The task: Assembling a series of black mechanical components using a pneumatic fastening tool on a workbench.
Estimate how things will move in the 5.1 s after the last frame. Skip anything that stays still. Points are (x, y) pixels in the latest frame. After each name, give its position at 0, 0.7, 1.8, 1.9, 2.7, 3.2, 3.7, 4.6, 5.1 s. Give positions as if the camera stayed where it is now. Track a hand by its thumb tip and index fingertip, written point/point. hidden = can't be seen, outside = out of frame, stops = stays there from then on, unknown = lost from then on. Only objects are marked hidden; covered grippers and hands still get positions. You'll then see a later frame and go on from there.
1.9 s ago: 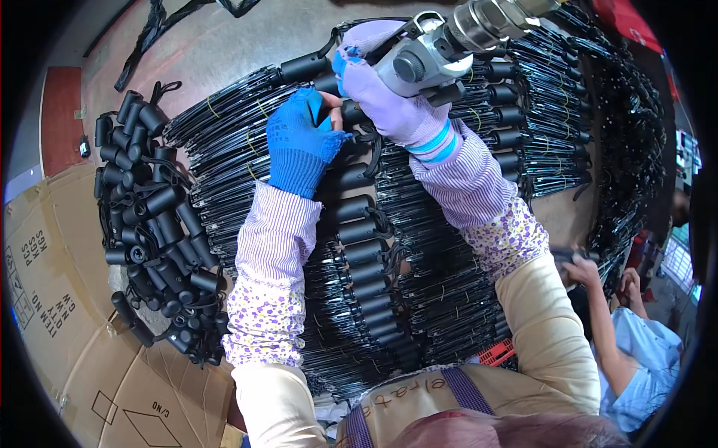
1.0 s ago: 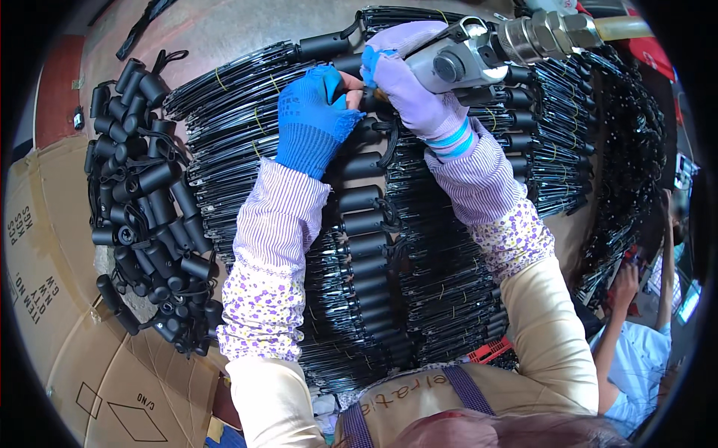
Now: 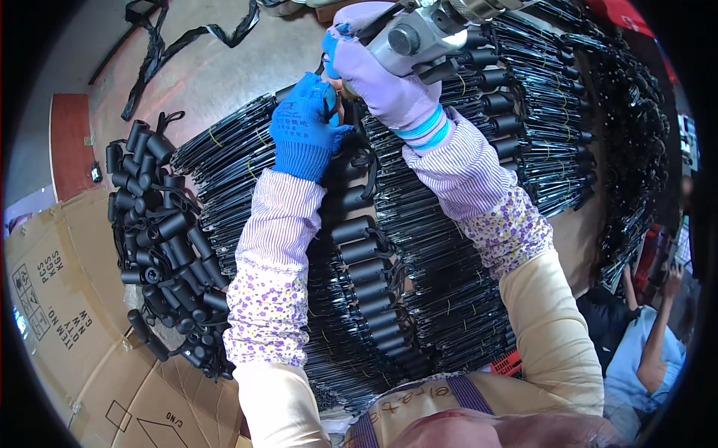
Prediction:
silver pneumatic screwdriver: (411, 40) (399, 43) (397, 42) (391, 42) (384, 13) (359, 12) (350, 17) (366, 14) (443, 33)
black folded umbrella frame with handle: (245, 119) (245, 119) (245, 119) (245, 119) (245, 119) (245, 119) (226, 123) (228, 114) (227, 115)
left hand: (337, 111)/(332, 107) (322, 109)/(318, 96) (325, 96)/(323, 89) (324, 96)/(322, 89) (302, 81)/(303, 72) (306, 83)/(310, 67) (296, 84)/(294, 76) (308, 69)/(305, 68) (305, 72)/(300, 69)
right hand: (334, 45)/(335, 27) (324, 57)/(321, 34) (330, 54)/(328, 31) (329, 54)/(327, 32) (308, 26)/(298, 30) (295, 21)/(287, 5) (290, 20)/(282, 3) (309, 28)/(301, 32) (358, 34)/(353, 33)

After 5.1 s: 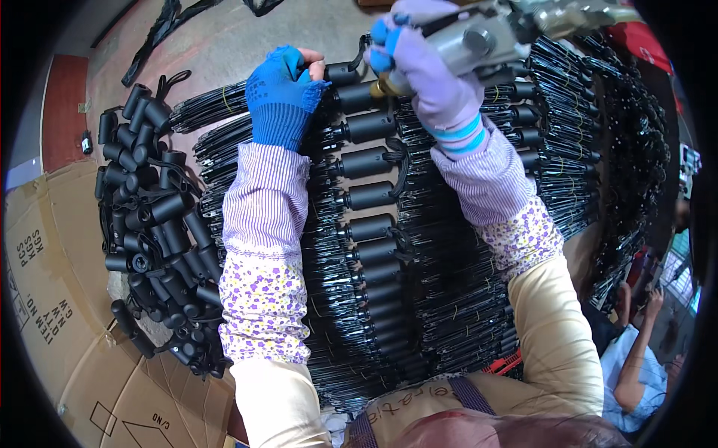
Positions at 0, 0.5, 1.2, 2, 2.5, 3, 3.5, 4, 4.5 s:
silver pneumatic screwdriver: (471, 45) (425, 88) (465, 77) (428, 70) (445, 68) (478, 82) (508, 125) (479, 122) (433, 102)
black folded umbrella frame with handle: (241, 97) (240, 98) (259, 83) stops
left hand: (322, 65)/(317, 62) (314, 66)/(311, 63) (329, 112)/(330, 104) (327, 124)/(325, 109) (330, 126)/(327, 112) (353, 128)/(353, 110) (327, 146)/(325, 139) (302, 152)/(299, 145) (324, 176)/(331, 152)
right hand: (387, 33)/(382, 32) (357, 75)/(352, 72) (386, 63)/(378, 50) (372, 51)/(373, 46) (389, 53)/(383, 47) (395, 66)/(393, 49) (449, 100)/(446, 81) (422, 103)/(427, 80) (385, 92)/(391, 75)

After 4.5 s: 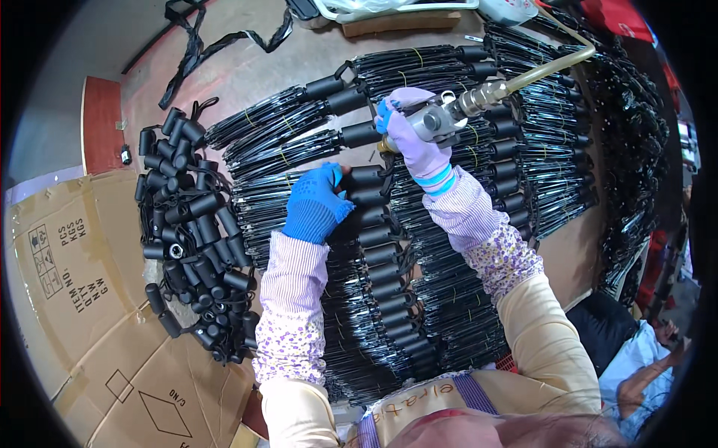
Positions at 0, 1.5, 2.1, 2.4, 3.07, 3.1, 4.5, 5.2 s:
silver pneumatic screwdriver: (432, 121) (477, 153) (516, 303) (515, 323) (514, 322) (513, 318) (524, 286) (522, 293)
left hand: (339, 200)/(344, 177) (348, 198)/(350, 192) (375, 273)/(377, 266) (425, 298)/(430, 294) (440, 263)/(445, 260) (439, 259)/(445, 256) (448, 256)/(450, 246) (460, 264)/(460, 253)
right hand: (387, 117)/(391, 100) (441, 146)/(442, 131) (485, 294)/(496, 281) (482, 305)/(496, 295) (492, 301)/(510, 291) (490, 297)/(508, 286) (497, 258)/(512, 247) (498, 263)/(503, 255)

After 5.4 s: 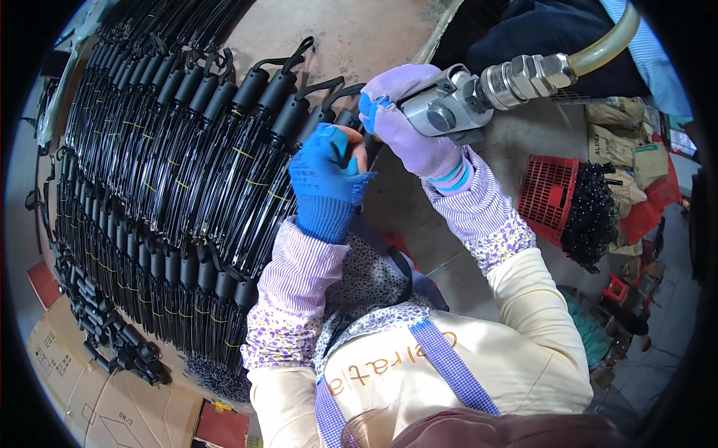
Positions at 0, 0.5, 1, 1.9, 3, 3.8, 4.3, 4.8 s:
silver pneumatic screwdriver: (440, 110) (437, 118) (446, 97) (424, 95) (436, 94) (417, 58) (415, 63) (406, 62)
left hand: (360, 146)/(354, 140) (340, 140)/(339, 132) (340, 137)/(344, 120) (333, 153)/(328, 144) (328, 131)/(325, 125) (336, 125)/(337, 111) (331, 144)/(325, 133) (336, 144)/(331, 136)
right hand: (373, 109)/(369, 100) (373, 115)/(368, 105) (361, 97)/(362, 73) (353, 94)/(345, 79) (361, 99)/(358, 86) (334, 73)/(333, 49) (331, 86)/(329, 58) (331, 85)/(323, 70)

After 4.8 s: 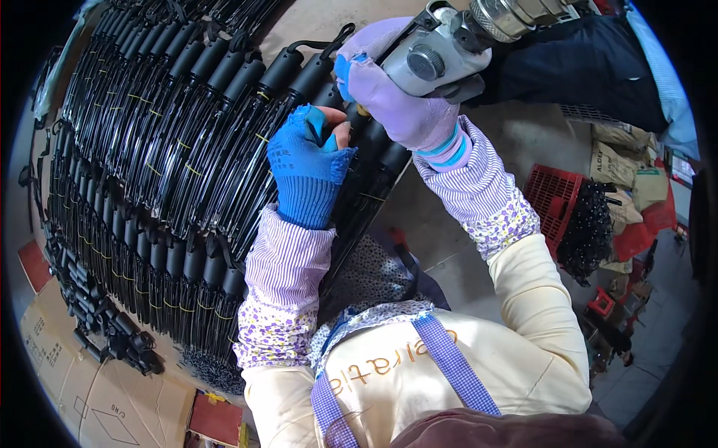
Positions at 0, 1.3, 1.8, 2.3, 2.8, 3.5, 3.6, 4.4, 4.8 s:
silver pneumatic screwdriver: (429, 59) (411, 40) (440, 38) (423, 41) (396, 38) (407, 31) (407, 31) (497, 43) (489, 58)
left hand: (344, 134)/(339, 125) (331, 108)/(329, 84) (334, 112)/(337, 97) (327, 117)/(332, 101) (317, 119)/(317, 114) (331, 115)/(327, 110) (336, 116)/(330, 109) (346, 94)/(343, 81) (366, 77)/(362, 68)
right hand: (349, 73)/(343, 57) (325, 51)/(329, 31) (339, 40)/(331, 22) (337, 43)/(339, 21) (309, 65)/(308, 34) (320, 61)/(321, 45) (321, 63)/(323, 50) (466, 22)/outside (498, 23)/(476, 13)

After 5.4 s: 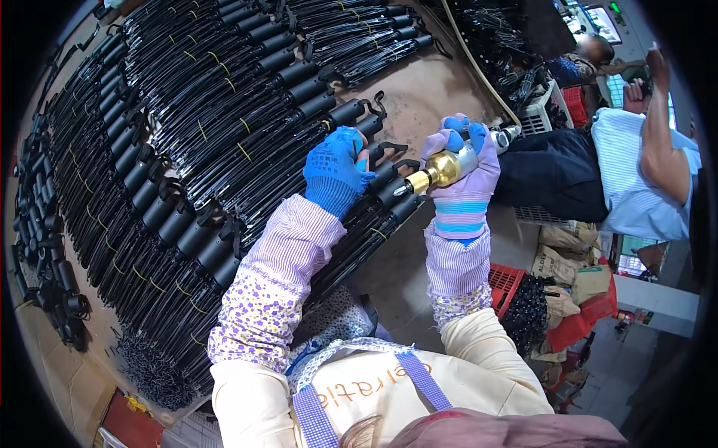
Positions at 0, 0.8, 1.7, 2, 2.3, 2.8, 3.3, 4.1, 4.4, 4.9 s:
silver pneumatic screwdriver: (469, 157) (485, 172) (509, 185) (512, 188) (495, 177) (432, 139) (406, 128) (403, 117) stops
left hand: (362, 158)/(361, 145) (359, 161)/(360, 151) (352, 171)/(354, 160) (350, 170)/(352, 159) (335, 168)/(339, 158) (315, 153)/(329, 135) (316, 153)/(319, 143) (318, 164)/(314, 157) (324, 163)/(319, 155) (303, 147)/(300, 135)
right hand: (484, 128)/(469, 119) (513, 156)/(507, 130) (535, 213)/(536, 196) (538, 220)/(539, 207) (477, 188)/(479, 155) (379, 116)/(379, 104) (355, 109)/(360, 89) (348, 105)/(356, 87) (355, 101)/(351, 98) (351, 106)/(346, 109)

